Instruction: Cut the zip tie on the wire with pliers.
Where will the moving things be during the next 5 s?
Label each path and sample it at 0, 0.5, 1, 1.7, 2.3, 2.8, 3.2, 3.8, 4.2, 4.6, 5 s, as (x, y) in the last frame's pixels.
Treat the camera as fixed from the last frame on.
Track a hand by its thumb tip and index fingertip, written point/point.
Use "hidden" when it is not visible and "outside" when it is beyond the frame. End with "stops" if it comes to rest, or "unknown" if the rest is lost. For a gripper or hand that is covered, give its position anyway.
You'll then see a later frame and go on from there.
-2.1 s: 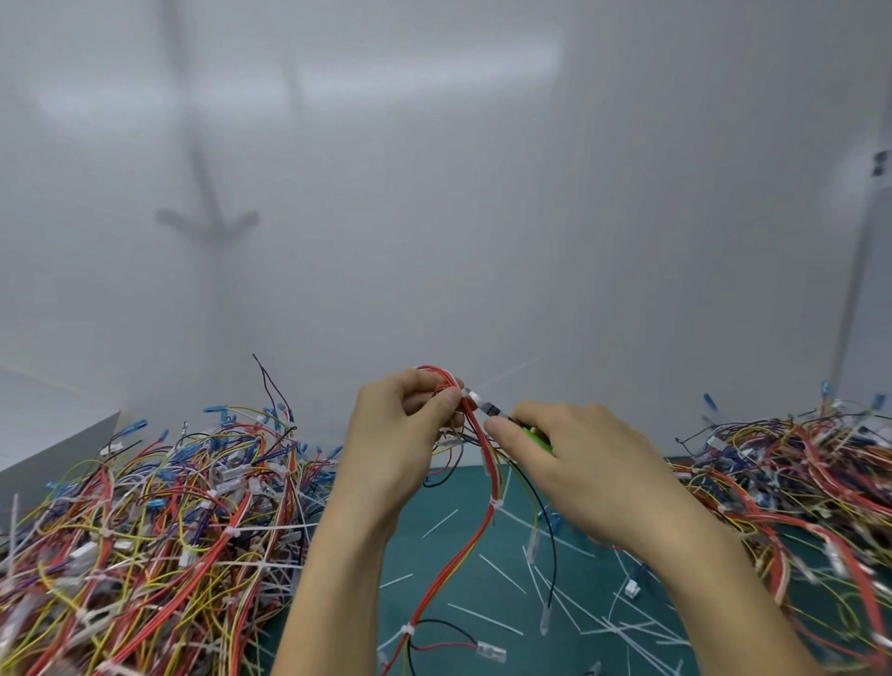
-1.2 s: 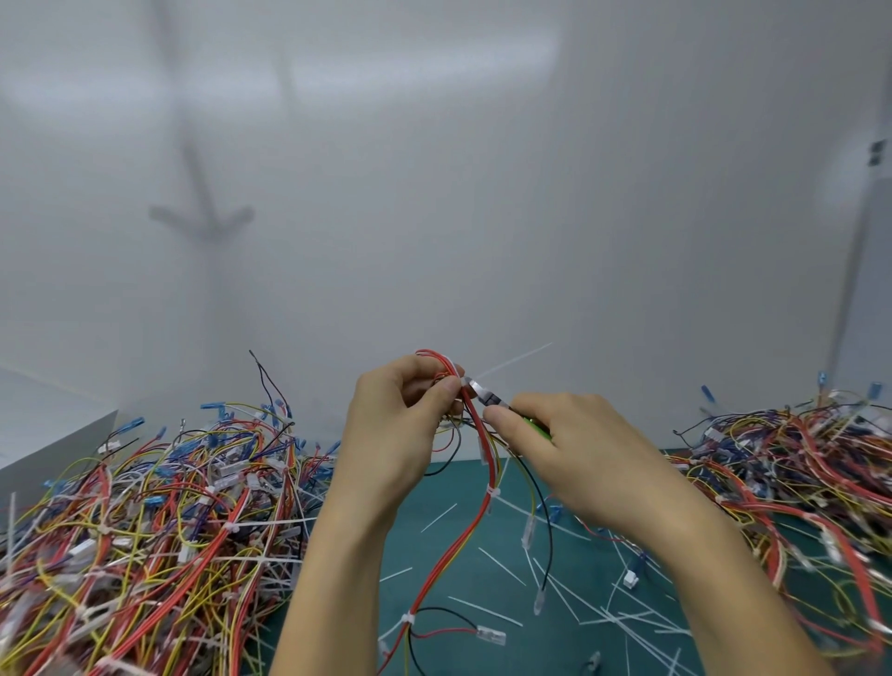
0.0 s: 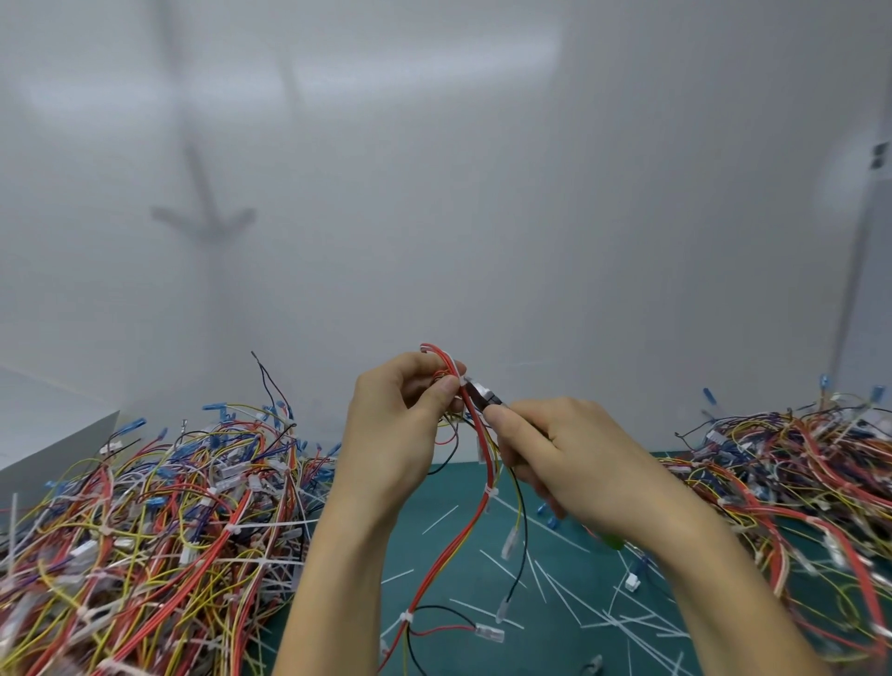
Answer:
green-handled cutting pliers: (527, 443) (569, 405) (545, 412) (538, 384) (526, 445) (532, 454) (535, 457) stops
red, yellow and black wire harness: (478, 429) (472, 428) (473, 427) (481, 436) (449, 431) (451, 429) (454, 429) stops
left hand: (451, 378)/(467, 369) (441, 374)/(455, 366) (433, 367)/(447, 361) (486, 391)/(468, 387) (449, 376)/(434, 364) (451, 376)/(438, 364) (455, 379)/(443, 365) (467, 388)/(451, 370) (459, 393)/(450, 373) (461, 397)/(451, 378) (464, 397)/(454, 381)
right hand: (485, 398)/(519, 458) (525, 396)/(526, 419) (492, 446)/(500, 433) (485, 396)/(509, 388) (492, 396)/(502, 462) (493, 404)/(509, 472) (492, 404)/(516, 474) stops

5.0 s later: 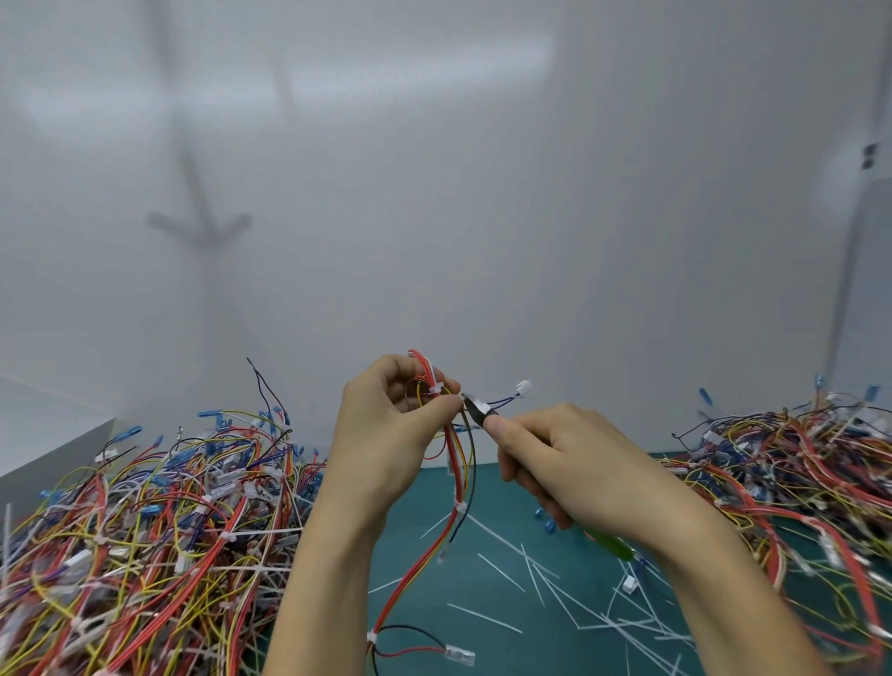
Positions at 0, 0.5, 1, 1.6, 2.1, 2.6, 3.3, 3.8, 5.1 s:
green-handled cutting pliers: (532, 463) (535, 460) (556, 404) (534, 422) (552, 406) (557, 401) (550, 398) (556, 390) (521, 427)
red, yellow and black wire harness: (452, 439) (456, 439) (467, 429) (478, 434) (490, 429) (505, 429) (505, 426) (507, 417) (438, 439)
left hand: (459, 402)/(448, 385) (462, 397)/(450, 382) (411, 355)/(452, 374) (430, 354)/(464, 378) (433, 360)/(427, 373) (512, 448)/(527, 456) (515, 441)/(502, 413) (516, 426)/(506, 389) (449, 387)/(441, 366)
right hand: (485, 411)/(514, 480) (492, 405)/(513, 477) (497, 390)/(511, 423) (468, 431)/(493, 443) (505, 397)/(511, 426) (510, 384)/(513, 409) (503, 374)/(502, 384) (517, 359)/(501, 370) (480, 399)/(502, 446)

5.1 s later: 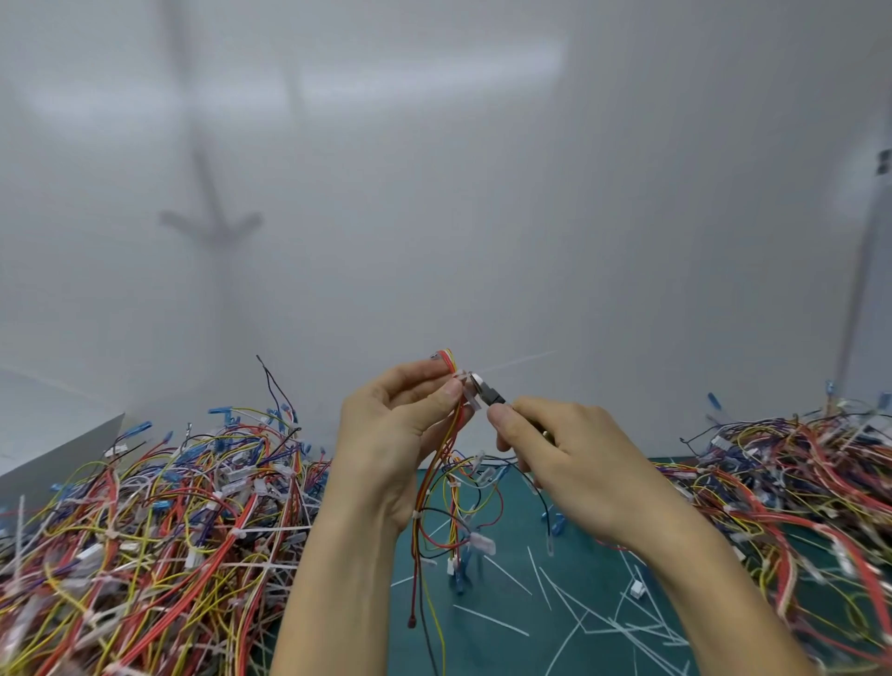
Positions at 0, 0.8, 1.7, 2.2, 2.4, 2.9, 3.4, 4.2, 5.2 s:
green-handled cutting pliers: (532, 429) (529, 445) (535, 456) (540, 458) (542, 461) (524, 435) (527, 449) (527, 453) (586, 389)
red, yellow and black wire harness: (449, 439) (449, 444) (445, 427) (451, 411) (453, 411) (445, 438) (441, 430) (444, 420) (513, 420)
left hand: (460, 388)/(453, 366) (466, 394)/(457, 370) (469, 391)/(463, 368) (468, 389)/(467, 370) (467, 391)/(474, 368) (461, 385)/(454, 359) (462, 390)/(454, 365) (465, 381)/(457, 359) (474, 379)/(447, 394)
right hand: (493, 400)/(512, 447) (492, 403)/(515, 469) (495, 407)/(516, 476) (499, 406)/(523, 478) (502, 407)/(525, 480) (487, 397)/(506, 459) (489, 400)/(508, 471) (492, 399)/(503, 468) (543, 367)/(537, 392)

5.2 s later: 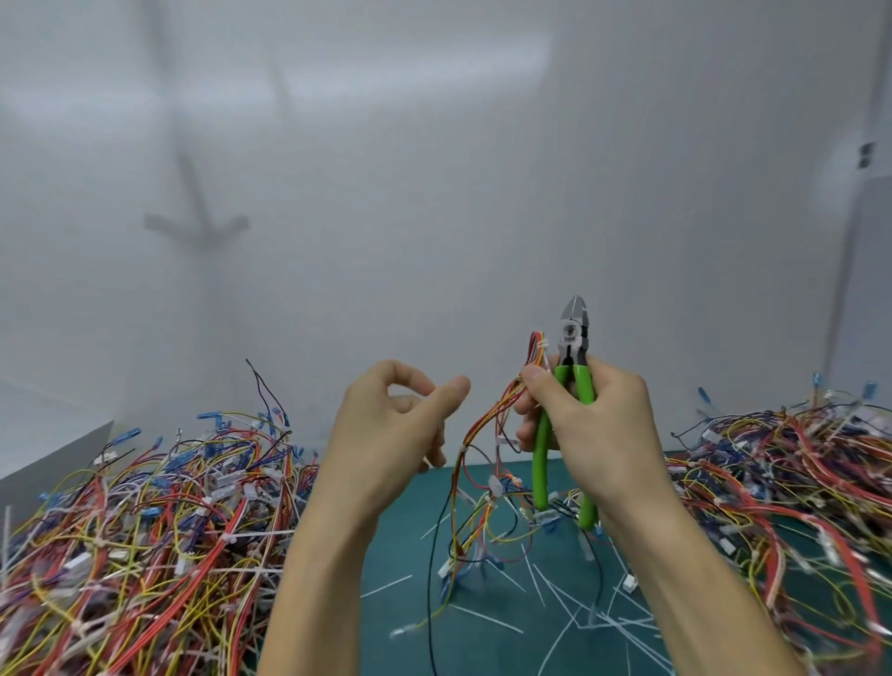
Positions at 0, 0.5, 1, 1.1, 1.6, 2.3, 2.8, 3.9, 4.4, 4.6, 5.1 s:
green-handled cutting pliers: (573, 386) (591, 387) (569, 422) (565, 418) (530, 425) (531, 426) (532, 429) (529, 433) (541, 409) (544, 402) (565, 390)
red, yellow and black wire harness: (502, 418) (524, 409) (525, 446) (527, 448) (514, 467) (515, 482) (514, 488) (513, 492) (530, 487) (531, 488) (538, 478)
left hand: (462, 379)/(436, 394) (461, 423)/(469, 437) (406, 364)/(416, 376) (403, 368)/(414, 380) (427, 380)/(440, 384) (441, 386)/(458, 389) (444, 388)/(459, 393) (440, 391)/(456, 395) (458, 393)/(472, 394) (466, 383)/(472, 361) (374, 335)/(403, 353)
right hand: (530, 365)/(525, 390) (554, 361)/(544, 388) (516, 375)/(532, 449) (518, 372)/(551, 451) (487, 400)/(525, 437) (483, 407)/(515, 424) (483, 409)/(532, 441) (479, 413)/(530, 452) (475, 398)/(503, 425) (489, 392)/(504, 418) (516, 371)/(521, 392)

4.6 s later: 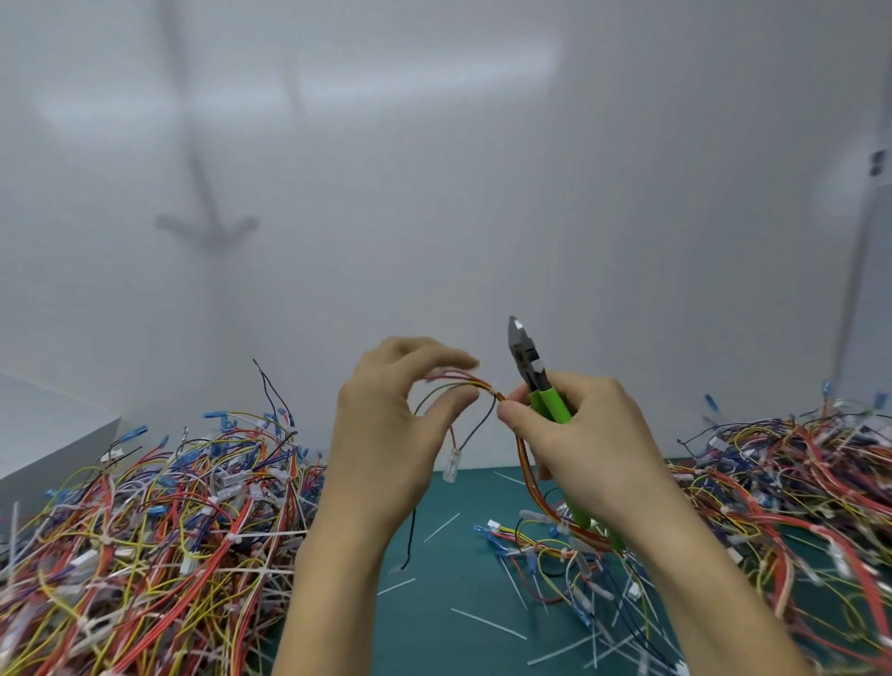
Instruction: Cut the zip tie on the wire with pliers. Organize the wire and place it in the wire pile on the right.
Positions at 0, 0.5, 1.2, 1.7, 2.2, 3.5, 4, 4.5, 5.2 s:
green-handled cutting pliers: (552, 407) (573, 395) (563, 400) (724, 332) (564, 434) (550, 426) (567, 530) (561, 562) (563, 587)
red, yellow and black wire harness: (538, 493) (545, 483) (541, 468) (545, 471) (532, 449) (476, 478) (446, 425) (436, 410) (490, 418)
left hand: (473, 386)/(480, 365) (382, 337)/(411, 356) (445, 390)/(460, 408) (399, 403)/(417, 430) (382, 414)/(394, 400) (432, 417)/(419, 394) (441, 419)/(444, 354) (432, 415)/(437, 353) (482, 472)/(534, 470)
right hand: (497, 396)/(511, 422) (523, 376)/(528, 396) (517, 390)/(527, 415) (674, 291)/(678, 304) (532, 441)/(544, 456) (499, 400)/(491, 427) (526, 507)/(553, 494) (515, 531)/(536, 519) (465, 382)/(464, 331)

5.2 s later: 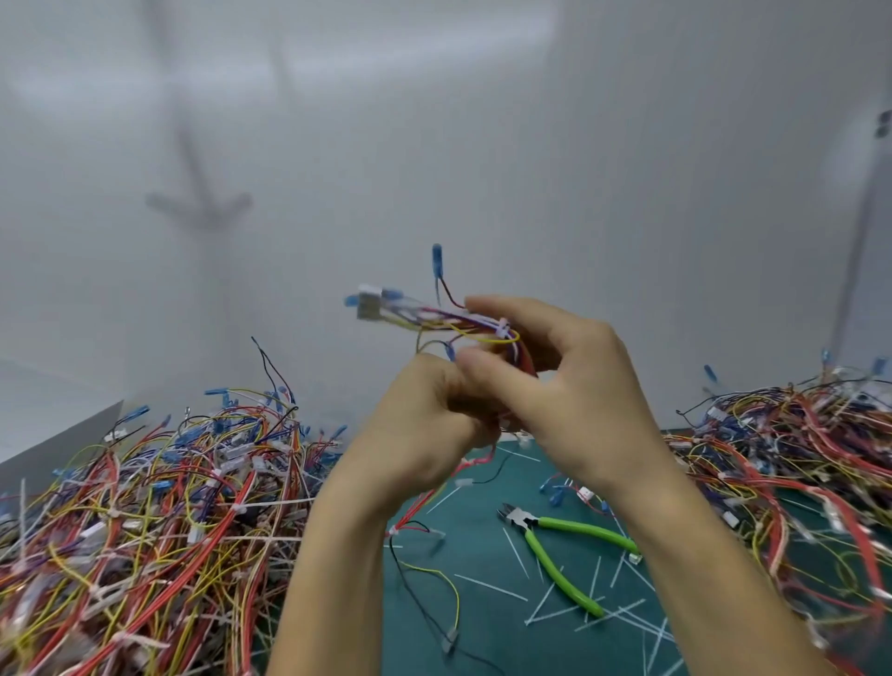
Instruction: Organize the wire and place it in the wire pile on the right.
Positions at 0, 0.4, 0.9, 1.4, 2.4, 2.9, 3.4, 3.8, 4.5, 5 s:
red, yellow and black wire harness: (488, 383) (556, 384) (519, 419) (539, 400) (478, 399) (504, 390) (494, 403) (570, 436) (493, 426) (464, 401)
left hand: (481, 439)/(533, 433) (473, 336)/(477, 331) (467, 320)/(466, 335) (450, 299)/(459, 318) (422, 311)/(428, 334) (459, 317)/(458, 301) (487, 400)/(499, 371) (454, 416)/(499, 402) (462, 354)/(468, 360) (386, 326)/(396, 334)
right hand: (462, 348)/(460, 297) (556, 283)/(544, 293) (503, 338)/(500, 360) (532, 318)/(522, 326) (455, 408)/(461, 345) (508, 335)/(492, 334) (547, 322)/(521, 326) (573, 336)/(553, 339) (544, 331)/(530, 319) (511, 406)/(508, 421)

